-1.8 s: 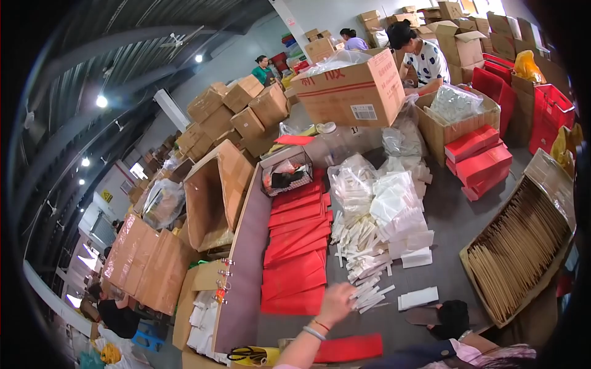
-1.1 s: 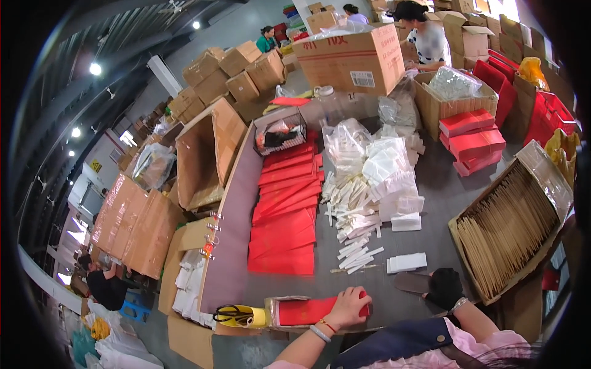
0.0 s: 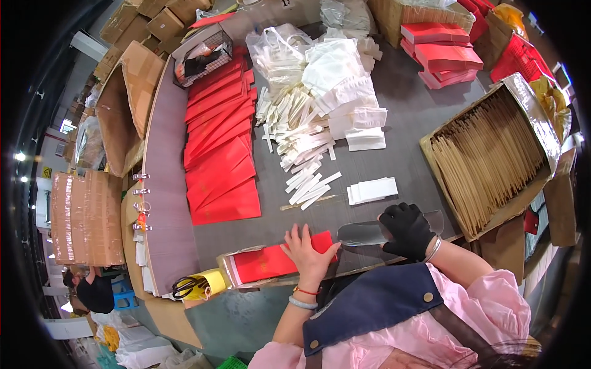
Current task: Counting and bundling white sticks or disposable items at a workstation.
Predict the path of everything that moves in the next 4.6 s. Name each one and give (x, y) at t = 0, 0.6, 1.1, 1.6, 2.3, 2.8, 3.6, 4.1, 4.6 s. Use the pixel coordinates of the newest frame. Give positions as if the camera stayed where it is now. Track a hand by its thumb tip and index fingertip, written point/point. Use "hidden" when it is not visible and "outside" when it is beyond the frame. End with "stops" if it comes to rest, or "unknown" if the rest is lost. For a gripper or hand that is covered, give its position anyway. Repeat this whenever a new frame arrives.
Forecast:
curved metal insertion guide: (386, 230) (355, 237) (367, 236) (367, 236) (367, 236) (367, 236) (372, 229) (385, 224) (360, 238)
red paper sleeve: (283, 258) (285, 256) (286, 259) (286, 259) (286, 259) (287, 257) (302, 254) (230, 214) (230, 214)
folded white napkin: hidden hidden hidden (369, 191) (371, 189) (367, 235) hidden hidden hidden
left hand: (337, 244)/(306, 226) (331, 241)/(305, 219) (311, 199)/(307, 198) (360, 198)/(357, 190) (361, 199)/(355, 195) (343, 252)/(334, 230) (345, 252)/(351, 237) (330, 246)/(303, 224) (336, 243)/(304, 221)
right hand: (385, 248)/(381, 220) (347, 256)/(341, 232) (466, 192)/(473, 178) (473, 189)/(475, 185) (485, 186)/(487, 179) (406, 227)/(399, 219) (370, 245)/(368, 220) (387, 242)/(390, 214) (356, 258)/(355, 230)

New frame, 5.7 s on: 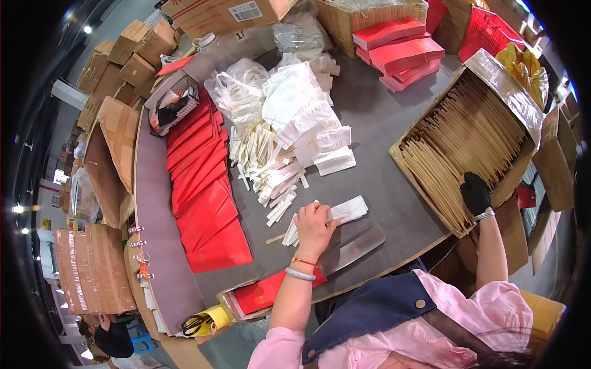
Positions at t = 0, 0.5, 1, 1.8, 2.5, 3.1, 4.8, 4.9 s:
curved metal insertion guide: (344, 255) (344, 255) (344, 255) (365, 237) (347, 258) stops
red paper sleeve: (278, 289) (278, 289) (286, 286) (224, 254) (219, 255) stops
pair of wooden chopsticks: hidden (375, 211) (341, 253) hidden hidden hidden hidden hidden
folded white napkin: (346, 211) (347, 247) (347, 258) hidden hidden hidden hidden hidden
left hand: (335, 222)/(329, 211) (338, 258)/(332, 249) (342, 276)/(328, 251) (252, 253)/(252, 242) (325, 268)/(292, 252) (295, 233)/(290, 232) (335, 223)/(330, 213) (335, 223)/(330, 213)
right hand: (462, 182)/(465, 178) (416, 210)/(407, 202) (368, 244)/(364, 238) (374, 250)/(373, 222) (352, 272)/(348, 246) (457, 178)/(462, 166) (464, 181)/(465, 178) (464, 181)/(465, 178)

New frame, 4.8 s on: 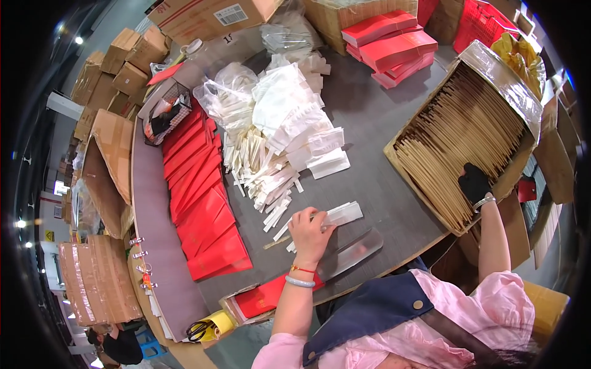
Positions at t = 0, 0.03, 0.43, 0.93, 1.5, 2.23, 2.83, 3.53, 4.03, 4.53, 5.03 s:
curved metal insertion guide: (344, 259) (344, 259) (344, 259) (344, 259) (344, 259) (362, 240) (365, 249) (348, 260) stops
red paper sleeve: (277, 293) (277, 293) (277, 293) (277, 292) (285, 288) (218, 260) stops
folded white napkin: (340, 215) (340, 215) (353, 244) (348, 257) (340, 261) hidden hidden hidden hidden hidden hidden
left hand: (333, 226)/(326, 216) (333, 225)/(326, 216) (344, 254)/(337, 247) (329, 276)/(316, 260) (336, 279)/(323, 255) (266, 263)/(260, 253) (326, 270)/(290, 256) (295, 241)/(292, 239) (285, 243)/(283, 243) (286, 245)/(283, 243) (329, 226)/(326, 224)
right hand: (463, 177)/(464, 174) (463, 177)/(465, 174) (468, 174)/(470, 169) (394, 236)/(388, 230) (379, 235)/(379, 230) (371, 252)/(368, 225) (373, 263)/(366, 235) (401, 207)/(410, 178) (435, 184)/(442, 165) stops

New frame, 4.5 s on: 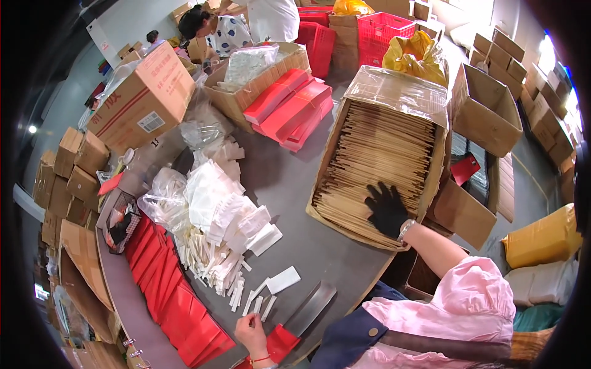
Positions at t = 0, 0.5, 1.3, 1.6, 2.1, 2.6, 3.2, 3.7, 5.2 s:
pair of wooden chopsticks: hidden hidden hidden hidden hidden hidden hidden (340, 241) (300, 309)
folded white napkin: (283, 280) (286, 279) (286, 291) (288, 288) (289, 289) (303, 311) (303, 310) (310, 310) hidden
left hand: (257, 317)/(254, 316) (286, 290)/(283, 289) (269, 317)/(266, 318) (284, 302)/(278, 300) (288, 299)/(279, 294) (305, 321)/(295, 314) (305, 325)/(298, 323) (305, 324)/(295, 320) (310, 325)/(305, 313)
right hand: (368, 218)/(365, 197) (366, 216)/(367, 197) (365, 191)/(371, 169) (366, 206)/(371, 183) (386, 204)/(389, 188) (388, 185)/(388, 176) (387, 181)/(387, 176) (340, 258)/(335, 255) (324, 311)/(314, 295)

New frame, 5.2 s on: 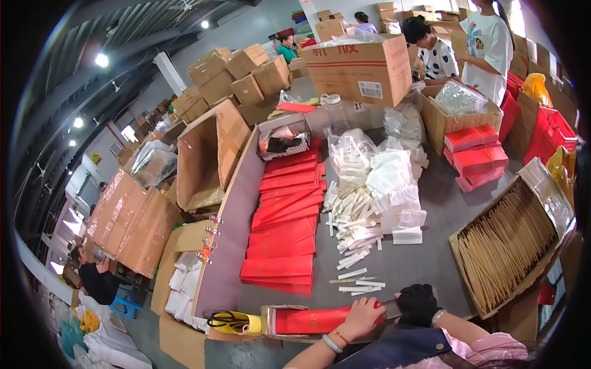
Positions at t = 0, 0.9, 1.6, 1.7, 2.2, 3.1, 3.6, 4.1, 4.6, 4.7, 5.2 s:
curved metal insertion guide: (395, 308) (411, 295) (396, 302) stops
red paper sleeve: (325, 319) (277, 278) stops
pair of wooden chopsticks: hidden hidden hidden hidden hidden hidden hidden (480, 244) (440, 266) (439, 264) (428, 273)
folded white napkin: hidden hidden hidden hidden hidden hidden (366, 271) (397, 304) stops
small stack of white napkins: (407, 229) (407, 229) (407, 229) (407, 228) (401, 248) (401, 269) stops
left hand: (376, 321)/(382, 310) (368, 318)/(346, 297) (360, 287)/(359, 283) (356, 281)/(354, 279) (342, 279)/(340, 279) (383, 274)/(382, 272) (363, 278)/(361, 277) (387, 308)/(385, 307) (394, 307)/(392, 308) (395, 307)/(393, 308) (390, 310)/(388, 310)
right hand: (395, 319)/(400, 302) (414, 319)/(418, 295) (407, 257)/(412, 236) (407, 246)/(411, 224) (396, 270)/(399, 248) (498, 276)/(507, 264) (505, 262)/(507, 260) (495, 261)/(495, 258) (447, 283)/(447, 281) (443, 285)/(443, 282) (434, 289)/(432, 287)

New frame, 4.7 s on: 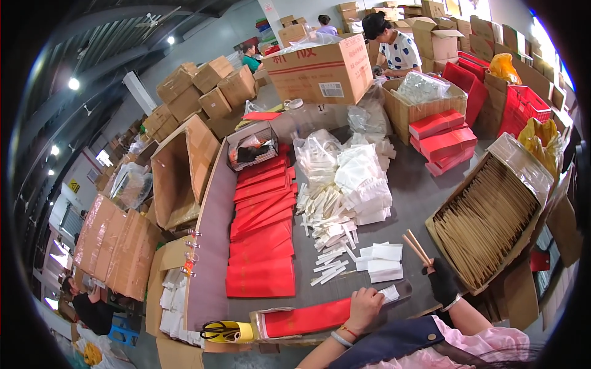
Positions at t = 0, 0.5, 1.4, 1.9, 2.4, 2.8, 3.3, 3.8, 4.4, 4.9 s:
curved metal insertion guide: (389, 297) (389, 297) (389, 297) (389, 297) (389, 297) (389, 297) (389, 297) (393, 274) (392, 286) (369, 298)
red paper sleeve: (311, 317) (311, 317) (310, 319) (315, 318) (317, 317) (320, 318) (320, 316) (295, 297) (263, 287) (263, 287)
pair of wooden chopsticks: (419, 251) (410, 261) (392, 301) (373, 306) (380, 301) (378, 305) hidden hidden hidden hidden
folded white napkin: (386, 294) (384, 297) (381, 300) (374, 301) (379, 299) (381, 300) hidden hidden hidden hidden
left hand: (382, 299)/(380, 300) (378, 303)/(376, 303) (356, 322)/(351, 302) (362, 323)/(357, 299) (364, 320)/(369, 300) (366, 319)/(373, 300) (368, 318)/(372, 292) (336, 301)/(337, 296) (356, 311)/(330, 295) (337, 291)/(328, 282)
right hand: (428, 270)/(427, 267) (419, 276)/(417, 274) (419, 295)/(415, 288) (396, 299)/(393, 294) (402, 293)/(403, 288) (392, 299)/(391, 296) (378, 309)/(374, 298) (409, 295)/(409, 276) (406, 306)/(404, 283) (384, 302)/(385, 281)

